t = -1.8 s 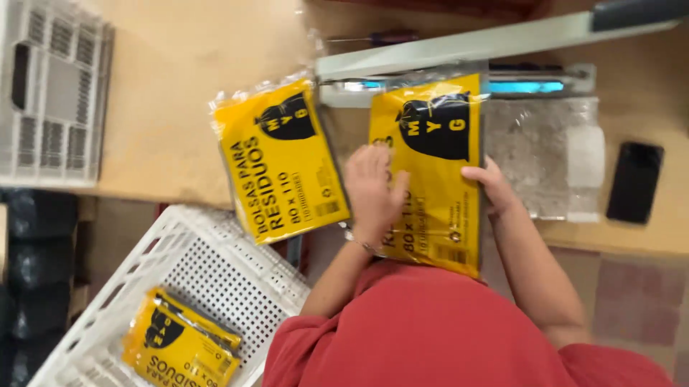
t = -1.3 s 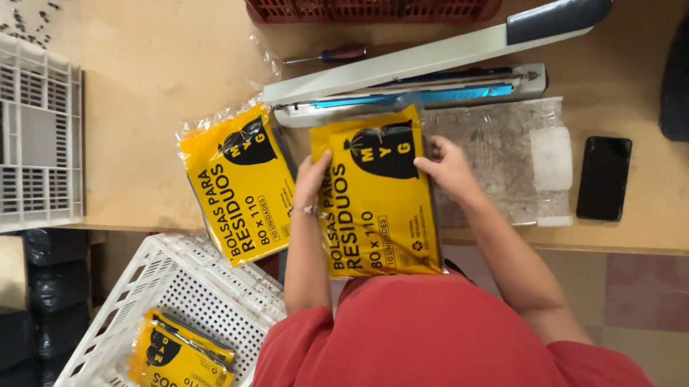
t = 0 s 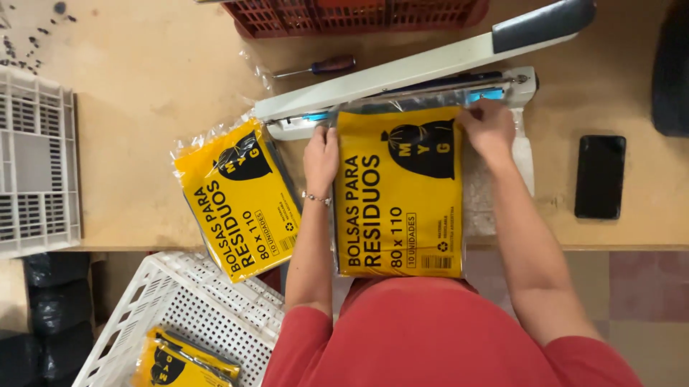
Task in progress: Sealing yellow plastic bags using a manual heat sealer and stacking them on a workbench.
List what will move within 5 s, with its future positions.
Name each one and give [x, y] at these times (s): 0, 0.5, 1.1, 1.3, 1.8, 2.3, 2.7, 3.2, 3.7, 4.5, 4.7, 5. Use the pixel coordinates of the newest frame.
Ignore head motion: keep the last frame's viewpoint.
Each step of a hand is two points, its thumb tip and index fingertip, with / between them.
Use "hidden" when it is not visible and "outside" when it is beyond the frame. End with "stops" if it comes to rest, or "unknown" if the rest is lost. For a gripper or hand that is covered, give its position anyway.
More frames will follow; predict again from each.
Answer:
yellow pack of trash bags: [398, 188] [399, 182] [401, 181] [400, 181] [396, 181] [391, 176] [389, 177] [390, 180] [393, 189] [318, 230] [264, 231] [240, 212]
manual heat sealer with lever arm: [404, 86] [404, 86] [398, 80] [396, 90] [392, 98] [392, 99] [391, 96] [390, 96] [390, 96] [400, 78] stops
left hand: [337, 129]/[335, 134] [328, 117]/[327, 120] [322, 118]/[322, 120] [321, 116]/[320, 120] [351, 152]/[333, 156] [343, 161]/[333, 167] [345, 161]/[331, 163] [344, 161]/[330, 165] [349, 165]/[334, 169] [265, 256]/[261, 253] [217, 244]/[210, 242] [183, 251]/[171, 244]
right hand: [459, 113]/[465, 110] [462, 100]/[461, 95] [402, 51]/[415, 57] [400, 57]/[429, 80] [413, 69]/[427, 81] [416, 70]/[428, 84] [412, 69]/[423, 81] [412, 69]/[420, 81] [410, 70]/[418, 77] [345, 133]/[344, 130] [301, 145]/[298, 130] [277, 241]/[261, 218]

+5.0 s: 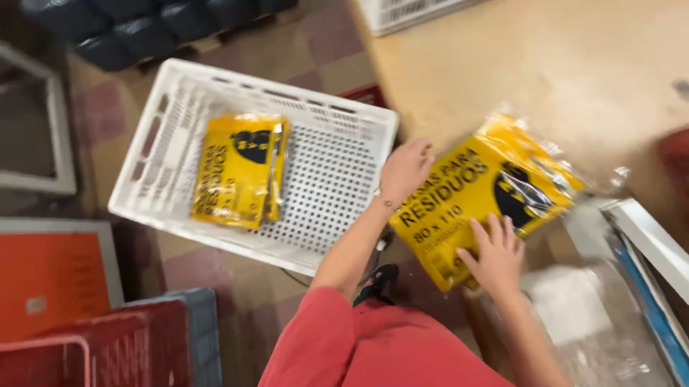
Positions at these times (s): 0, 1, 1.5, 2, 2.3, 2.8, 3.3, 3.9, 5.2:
yellow pack of trash bags: [235, 172] [295, 175] [308, 174] [575, 311] [595, 377] [580, 369] [587, 370] [586, 367] [610, 372]
manual heat sealer with lever arm: [641, 263] [641, 263] [641, 263] [641, 263] [641, 263] [641, 263] [641, 263] [623, 308] [617, 318]
left hand: [423, 159]/[425, 144] [288, 175]/[266, 166] [296, 154]/[287, 161] [526, 319]/[532, 301] [601, 319]/[580, 305] [625, 273]/[609, 267] [613, 265]/[606, 258] [620, 268]/[615, 264] [603, 313]/[587, 296]
right hand: [459, 249]/[474, 224] [484, 240]/[496, 222] [489, 274]/[493, 262] [593, 343]/[630, 325] outside outside outside outside outside/[682, 341]

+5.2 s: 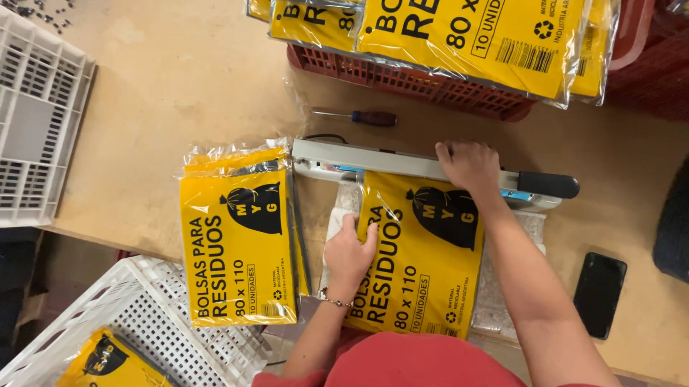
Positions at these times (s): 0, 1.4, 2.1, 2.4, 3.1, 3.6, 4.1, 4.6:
yellow pack of trash bags: [418, 256] [376, 274] [261, 226] [263, 220] [259, 219] [251, 222] stops
yellow pack of trash bags: [110, 363] [110, 363] [110, 363] outside [165, 347] [167, 345] [171, 343] outside
manual heat sealer with lever arm: [428, 172] [441, 162] [432, 150] stops
left hand: [375, 225]/[359, 224] [325, 286]/[316, 284] [127, 353]/[116, 354] [172, 372]/[140, 378] [143, 361]/[143, 370] [153, 353]/[152, 374] [147, 350]/[151, 364] outside
right hand: [440, 147]/[449, 161] [431, 174]/[431, 183] [252, 292]/[235, 265] [252, 275]/[240, 241] [253, 263]/[245, 245] [264, 286]/[261, 273] [279, 295]/[278, 284] [263, 349]/[252, 324]

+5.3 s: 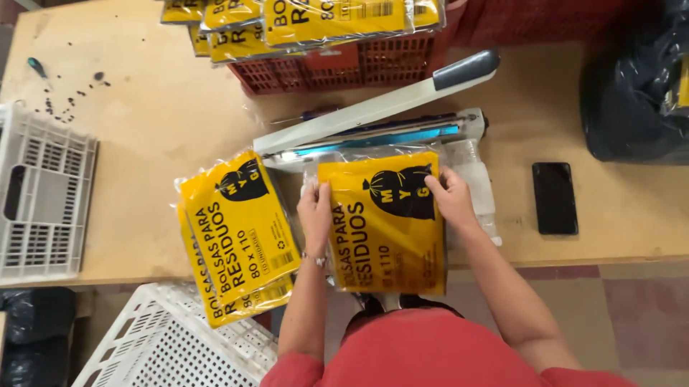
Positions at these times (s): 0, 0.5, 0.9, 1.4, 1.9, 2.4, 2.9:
yellow pack of trash bags: [382, 224] [379, 214] [374, 205] [369, 197] [369, 203] [365, 196] [366, 190]
manual heat sealer with lever arm: [371, 127] [371, 127] [371, 127] [371, 127] [372, 136] [377, 145] [379, 145]
left hand: [324, 186]/[325, 195] [316, 160]/[316, 167] [313, 161]/[309, 163] [314, 160]/[312, 153] [310, 158]/[306, 158] [335, 187]/[314, 193] [319, 186]/[318, 204]
right hand: [426, 176]/[426, 172] [425, 146]/[428, 140] [419, 135]/[416, 134] [421, 132]/[414, 129] [367, 110]/[389, 120] [381, 113]/[390, 119] [382, 115]/[386, 115]

